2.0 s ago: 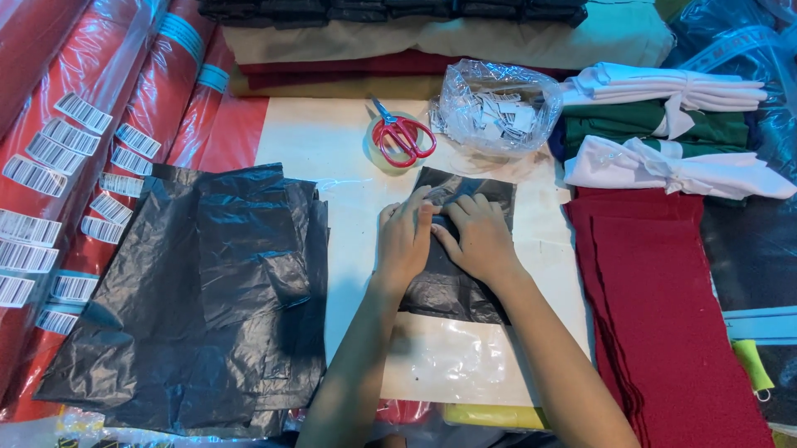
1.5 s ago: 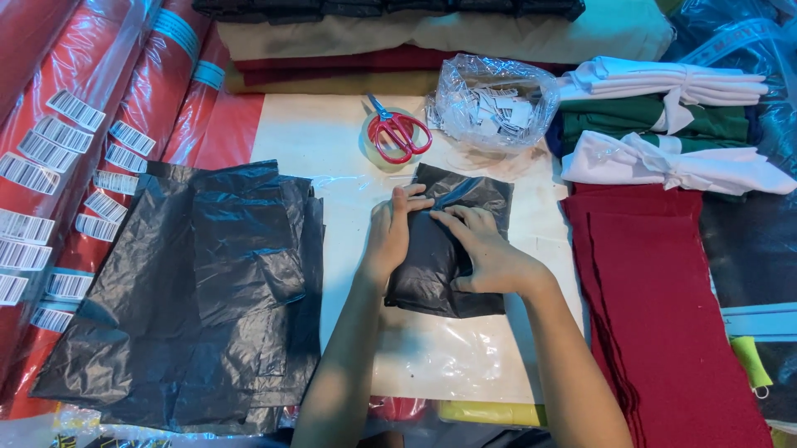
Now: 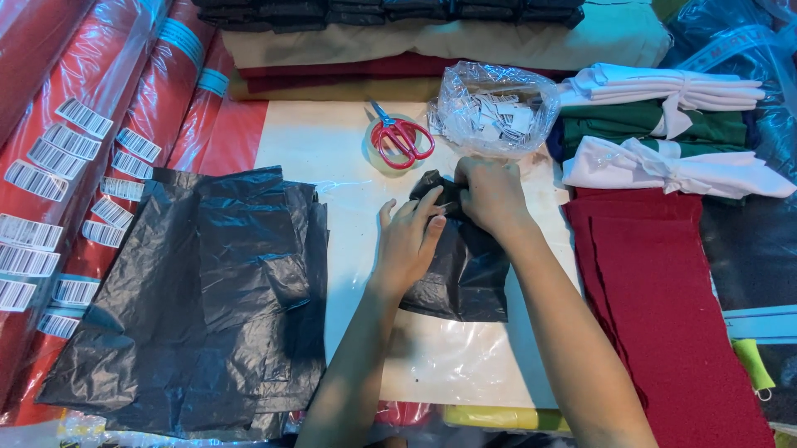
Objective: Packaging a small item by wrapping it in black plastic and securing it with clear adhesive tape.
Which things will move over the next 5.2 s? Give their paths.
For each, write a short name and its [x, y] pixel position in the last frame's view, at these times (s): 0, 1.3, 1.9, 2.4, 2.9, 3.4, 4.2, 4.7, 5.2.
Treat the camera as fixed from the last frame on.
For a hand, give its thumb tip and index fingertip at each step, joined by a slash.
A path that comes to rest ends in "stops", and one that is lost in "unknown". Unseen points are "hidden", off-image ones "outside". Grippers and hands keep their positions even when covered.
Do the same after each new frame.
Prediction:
small black plastic-wrapped package: [458, 251] [445, 264] [451, 254] [449, 260] [452, 263] stops
left hand: [441, 214]/[444, 191] [394, 195]/[398, 172] [394, 204]/[409, 179] [372, 191]/[421, 195] [409, 213]/[425, 200] [378, 200]/[421, 233] [406, 212]/[423, 207] [406, 215]/[421, 223] [438, 234]/[425, 227]
right hand: [464, 191]/[460, 182] [452, 215]/[448, 211] [432, 220]/[428, 224] [427, 238]/[430, 237] [423, 251]/[430, 253] [460, 296]/[431, 249] [453, 300]/[434, 250] [430, 254]/[432, 247] [448, 239]/[431, 191]

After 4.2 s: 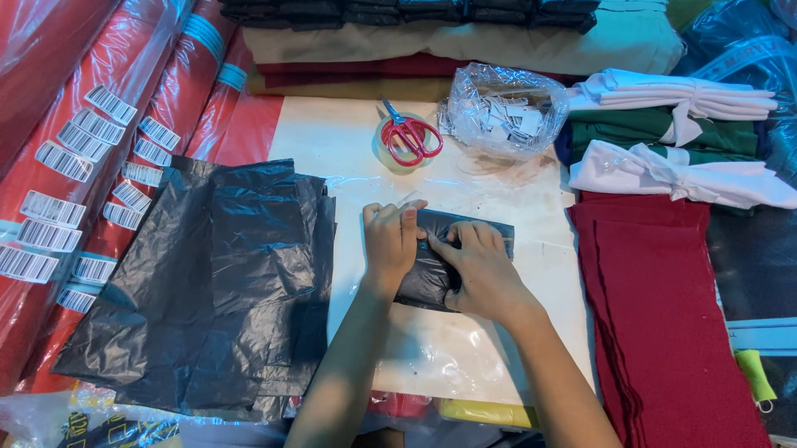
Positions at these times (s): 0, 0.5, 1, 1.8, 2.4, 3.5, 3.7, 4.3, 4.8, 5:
small black plastic-wrapped package: [451, 261] [451, 262] [453, 262] [455, 264] [456, 258] [459, 229] stops
left hand: [411, 208]/[427, 204] [410, 211]/[425, 219] [441, 230]/[428, 224] [451, 247]/[439, 222] [444, 224]/[435, 233] [427, 231]/[423, 197] [428, 232]/[420, 191] [424, 233]/[419, 189] [412, 222]/[425, 205] [423, 225]/[431, 206]
right hand: [454, 297]/[437, 248] [433, 250]/[435, 245] [450, 236]/[435, 188] [478, 219]/[471, 207] [454, 239]/[463, 226] [446, 211]/[455, 216] [450, 221]/[449, 217] [435, 231]/[432, 222] [436, 245]/[429, 225] [449, 233]/[440, 215]

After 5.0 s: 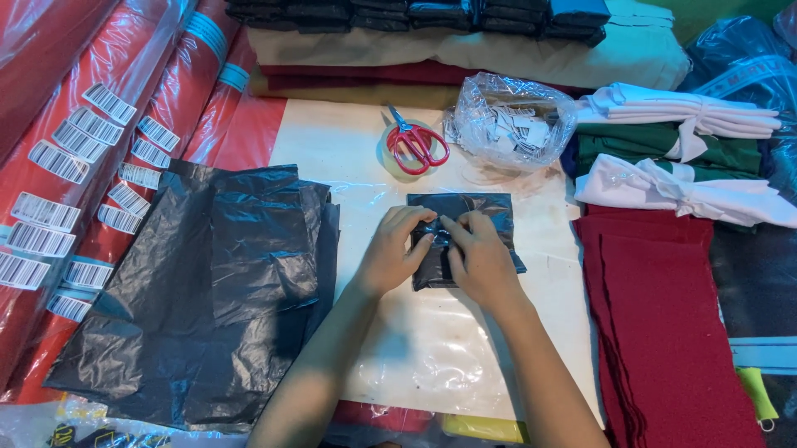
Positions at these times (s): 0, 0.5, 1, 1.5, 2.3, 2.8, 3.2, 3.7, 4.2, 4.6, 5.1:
left hand: [429, 235]/[437, 215] [434, 245]/[438, 218] [433, 250]/[437, 219] [433, 252]/[432, 241] [414, 233]/[425, 209] [418, 228]/[427, 209] [433, 253]/[431, 208] [433, 259]/[431, 211] stops
right hand: [454, 243]/[445, 224] [451, 220]/[458, 208] [444, 225]/[454, 207] [456, 222]/[457, 210] [430, 246]/[460, 198] [437, 238]/[466, 203] [456, 246]/[468, 211] stops

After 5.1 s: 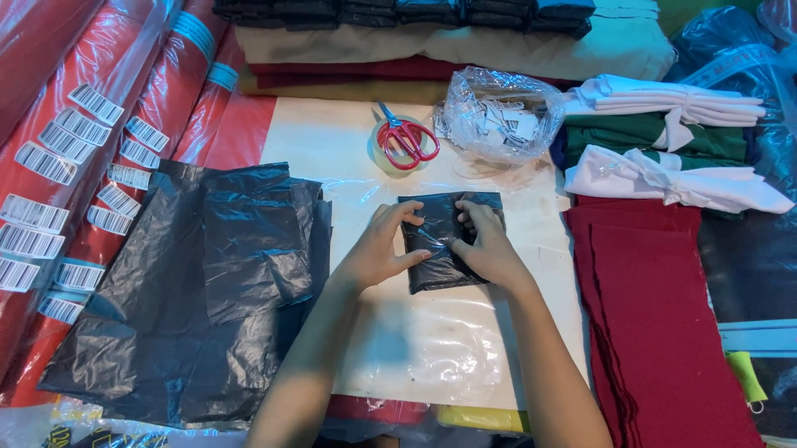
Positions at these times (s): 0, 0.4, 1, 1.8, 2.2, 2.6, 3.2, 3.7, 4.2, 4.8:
small black plastic-wrapped package: [453, 241] [453, 242] [460, 245] [457, 240] [454, 245] [443, 228] [439, 232] [444, 240] [438, 240] [434, 241]
left hand: [424, 254]/[422, 209] [412, 231]/[421, 210] [411, 240]/[424, 225] [416, 242]/[423, 206] [438, 231]/[412, 196] [422, 215]/[417, 209] [402, 203]/[388, 178] [415, 210]/[397, 180] [370, 193]/[378, 179] [364, 193]/[368, 178]
right hand: [452, 240]/[458, 205] [431, 266]/[455, 210] [435, 272]/[456, 204] [541, 191]/[537, 189] [518, 194]/[524, 189] [472, 201]/[472, 192] [473, 218]/[477, 202] [477, 217]/[490, 194] [457, 211]/[459, 205] [405, 203]/[406, 203]

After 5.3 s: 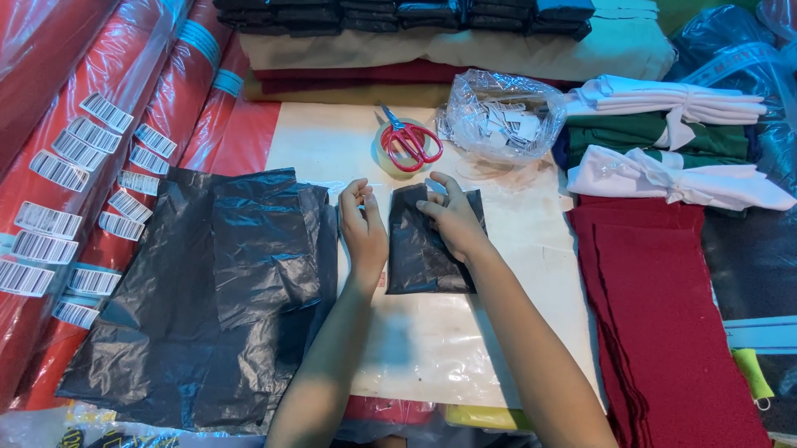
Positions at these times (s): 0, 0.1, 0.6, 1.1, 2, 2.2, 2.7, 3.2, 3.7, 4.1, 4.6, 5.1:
left hand: [365, 196]/[366, 181] [372, 198]/[374, 183] [426, 222]/[430, 222] [453, 223]/[465, 226] [421, 203]/[439, 187] [392, 184]/[400, 165] [407, 212]/[381, 183] [407, 212]/[405, 201] [407, 218]/[391, 191] [411, 213]/[397, 181] [420, 220]/[417, 185] [419, 219]/[434, 201]
right hand: [421, 205]/[431, 176] [423, 197]/[435, 178] [465, 210]/[483, 210] [478, 211]/[483, 212] [450, 220]/[450, 222] [450, 221]/[448, 222] [427, 230]/[427, 210] [426, 234]/[429, 224] [426, 236]/[427, 223] [425, 237]/[426, 223] [427, 235]/[428, 221] [455, 215]/[446, 201]

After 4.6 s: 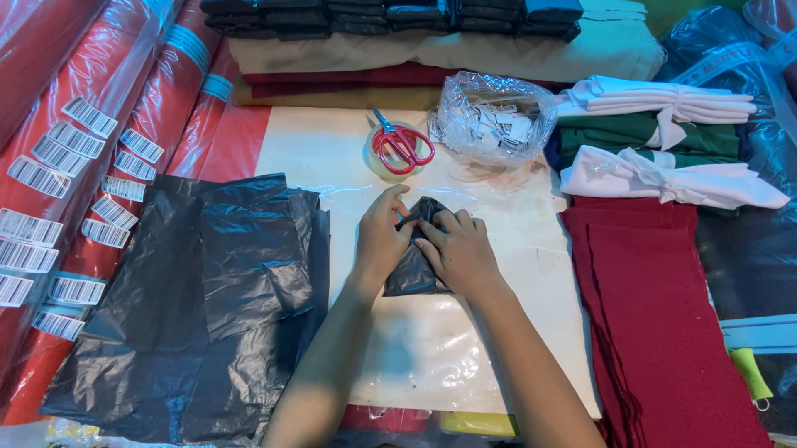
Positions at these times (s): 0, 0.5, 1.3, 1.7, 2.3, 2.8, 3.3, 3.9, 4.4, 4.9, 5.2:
small black plastic-wrapped package: [426, 249] [434, 250] [434, 249] [434, 253] [436, 249] [439, 252] [429, 239] [433, 227] [436, 231] [446, 214] [442, 204]
left hand: [413, 224]/[409, 188] [411, 223]/[426, 204] [422, 230]/[417, 189] [418, 229]/[423, 190] [422, 227]/[424, 192] [420, 222]/[427, 222] [409, 210]/[418, 212] [420, 218]/[432, 215] [419, 228]/[424, 230] [438, 228]/[431, 215] [408, 189]/[421, 217]
right hand: [420, 238]/[422, 224] [448, 218]/[439, 204] [452, 218]/[453, 216] [443, 227]/[448, 207] [449, 218]/[449, 211] [456, 224]/[452, 216] [450, 225]/[442, 222] [459, 216]/[453, 214] [464, 223]/[448, 225] [520, 195]/[503, 178] [471, 207]/[461, 191]

